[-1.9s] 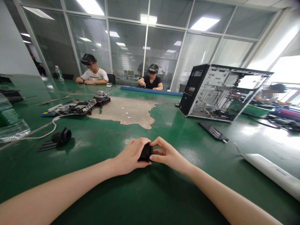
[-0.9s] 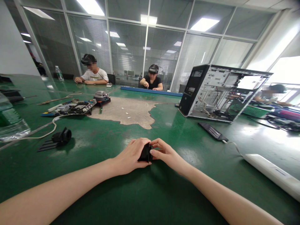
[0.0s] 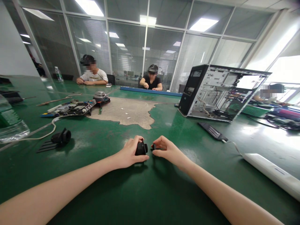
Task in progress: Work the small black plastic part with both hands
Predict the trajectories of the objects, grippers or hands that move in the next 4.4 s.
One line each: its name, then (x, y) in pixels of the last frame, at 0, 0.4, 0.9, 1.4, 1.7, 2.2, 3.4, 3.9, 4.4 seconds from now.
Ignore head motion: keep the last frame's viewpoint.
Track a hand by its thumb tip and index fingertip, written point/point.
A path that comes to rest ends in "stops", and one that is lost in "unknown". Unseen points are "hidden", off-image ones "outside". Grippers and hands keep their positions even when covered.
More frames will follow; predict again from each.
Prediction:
black plastic pronged connector housing: (141, 149) (145, 155) stops
left hand: (147, 157)/(144, 141) (149, 167)/(152, 147) stops
right hand: (153, 153)/(155, 145) (149, 158)/(150, 150) (149, 157)/(150, 151) (150, 153)/(150, 150) (147, 163)/(151, 152) (149, 159)/(152, 152) (149, 157)/(151, 151) stops

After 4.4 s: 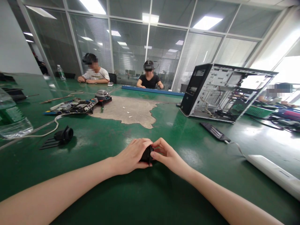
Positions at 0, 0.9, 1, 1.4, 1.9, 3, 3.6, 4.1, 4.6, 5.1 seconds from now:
black plastic pronged connector housing: (146, 154) (146, 155) (146, 155) (146, 154) (145, 154) (144, 154) (140, 153) stops
small black plastic screw cap: (153, 150) (153, 152) (153, 152) (153, 151) (151, 149) (150, 149) (146, 149) stops
left hand: (151, 165)/(154, 146) (149, 165)/(153, 146) (149, 164)/(153, 146) (150, 164)/(153, 146) (148, 163)/(152, 144) (148, 163)/(152, 145) (143, 162)/(147, 144) (142, 163)/(148, 143) (141, 161)/(148, 141) (142, 160)/(148, 141)
right hand: (152, 154)/(154, 150) (151, 161)/(154, 151) (151, 159)/(154, 151) (150, 157)/(152, 151) (149, 152)/(151, 148) (149, 152)/(150, 147) (143, 151)/(147, 148) (144, 151)/(146, 149) (143, 156)/(144, 147) (144, 153)/(144, 146)

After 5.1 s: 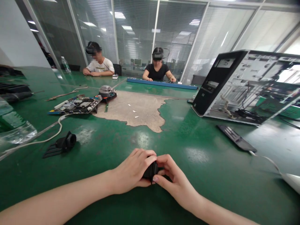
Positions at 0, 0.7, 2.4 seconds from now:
small black plastic screw cap: (157, 169) (159, 166) (167, 174)
left hand: (151, 179)/(159, 159) (152, 173)/(159, 156) (154, 176)/(159, 160)
right hand: (155, 176)/(154, 165) (156, 176)/(158, 162) (163, 188)/(162, 168)

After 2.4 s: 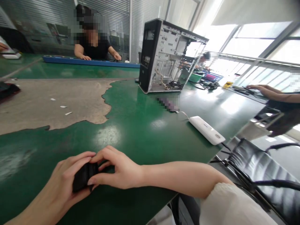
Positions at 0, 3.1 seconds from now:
left hand: (92, 176)/(93, 158) (91, 180)/(94, 165)
right hand: (89, 190)/(90, 167) (95, 148)/(90, 145)

